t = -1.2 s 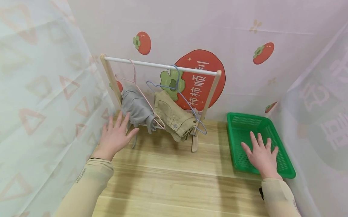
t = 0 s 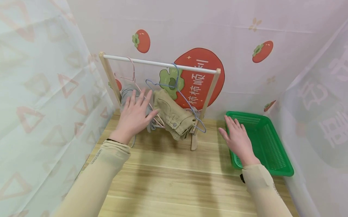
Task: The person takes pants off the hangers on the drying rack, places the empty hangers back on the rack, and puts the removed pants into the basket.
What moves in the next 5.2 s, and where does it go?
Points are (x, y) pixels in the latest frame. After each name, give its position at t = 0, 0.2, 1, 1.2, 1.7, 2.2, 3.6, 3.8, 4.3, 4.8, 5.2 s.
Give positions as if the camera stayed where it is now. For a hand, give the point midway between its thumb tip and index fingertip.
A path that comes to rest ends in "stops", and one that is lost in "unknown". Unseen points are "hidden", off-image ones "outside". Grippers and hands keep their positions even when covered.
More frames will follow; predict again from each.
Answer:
khaki pants: (173, 115) (173, 115) (173, 115) (173, 115) (173, 115) (176, 118) (181, 115) (182, 115) (187, 118) (190, 121) (192, 125)
blue wire hanger: (177, 93) (177, 93) (177, 93) (177, 93) (176, 93) (177, 94) (186, 88) (189, 87) (196, 88) (199, 91) (201, 94)
left hand: (152, 100) (157, 98) (164, 96) (165, 96) (167, 97) (166, 97) (164, 97) (163, 97) (159, 91) (153, 84) (154, 84)
right hand: (221, 124) (216, 123) (198, 121) (196, 120) (192, 121) (196, 120) (209, 114) (212, 114) (221, 116) (226, 120) (229, 122)

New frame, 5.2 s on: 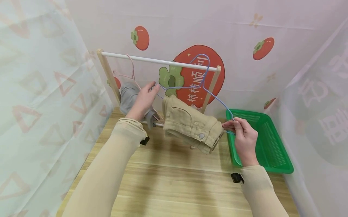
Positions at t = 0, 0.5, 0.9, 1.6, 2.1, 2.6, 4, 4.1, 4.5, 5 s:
khaki pants: (192, 124) (196, 125) (198, 128) (199, 134) (198, 137) (199, 141) (211, 147) (211, 148) (206, 152) (201, 152)
blue wire hanger: (201, 92) (206, 93) (207, 97) (206, 100) (204, 102) (200, 106) (208, 113) (208, 115) (203, 120) (198, 122)
left hand: (153, 82) (155, 86) (157, 94) (157, 104) (159, 113) (161, 125) (173, 137) (173, 138) (170, 146) (165, 148)
right hand: (230, 121) (235, 122) (238, 123) (240, 122) (239, 122) (237, 123) (248, 125) (247, 126) (240, 128) (231, 128)

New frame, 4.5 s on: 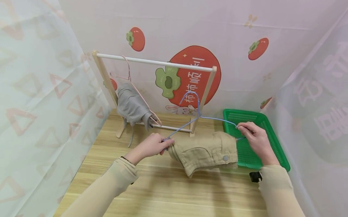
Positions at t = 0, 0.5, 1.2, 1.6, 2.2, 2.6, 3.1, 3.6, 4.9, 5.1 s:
khaki pants: (203, 152) (198, 152) (194, 148) (192, 139) (192, 133) (195, 129) (199, 125) (203, 122) (207, 122) (207, 122)
blue wire hanger: (200, 121) (195, 122) (193, 118) (190, 110) (189, 101) (192, 97) (195, 93) (197, 91) (200, 92) (200, 92)
left hand: (167, 147) (162, 149) (158, 143) (156, 137) (158, 130) (160, 127) (164, 124) (169, 125) (174, 126) (175, 126)
right hand: (237, 128) (228, 127) (226, 119) (225, 119) (205, 136) (196, 141) (188, 142) (183, 138) (198, 133) (201, 134)

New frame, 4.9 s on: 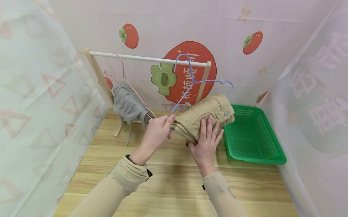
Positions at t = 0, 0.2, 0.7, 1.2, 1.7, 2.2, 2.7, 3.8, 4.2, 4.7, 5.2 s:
khaki pants: (202, 118) (202, 118) (201, 118) (201, 119) (201, 119) (202, 119) (205, 119) (210, 121) (211, 122) (214, 124) (216, 125)
blue wire hanger: (195, 87) (195, 87) (194, 89) (193, 92) (192, 94) (190, 97) (190, 99) (186, 105) stops
left hand: (170, 123) (170, 123) (171, 122) (166, 125) (162, 126) (161, 127) (160, 128) (158, 130) stops
right hand: (194, 130) (197, 130) (200, 130) (202, 129) (210, 126) (216, 123) (220, 122) (227, 119) (231, 118) (234, 116) (238, 114)

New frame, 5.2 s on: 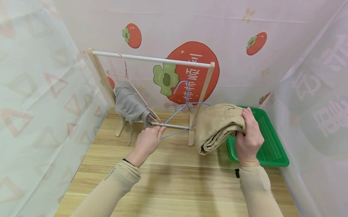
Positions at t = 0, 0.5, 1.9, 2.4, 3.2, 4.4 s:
khaki pants: (219, 126) (224, 129) (234, 128) stops
blue wire hanger: (188, 107) (187, 108) (171, 111) (166, 105) (178, 91) (180, 81)
left hand: (159, 133) (157, 133) (138, 139) (135, 133) (152, 114) (155, 104)
right hand: (241, 115) (244, 116) (258, 115) stops

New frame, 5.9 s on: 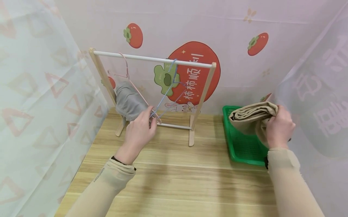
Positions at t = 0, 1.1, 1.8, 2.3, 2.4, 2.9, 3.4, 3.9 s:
khaki pants: (254, 119) (261, 127) (258, 130) (244, 136) (243, 137) (237, 137) (237, 135) (250, 129)
left hand: (151, 112) (146, 136) (147, 160) (144, 161) (144, 160) (142, 159) (141, 161) (140, 162)
right hand: (278, 110) (286, 121) (280, 124) (258, 131) (254, 133) (241, 143) (245, 140) (266, 128)

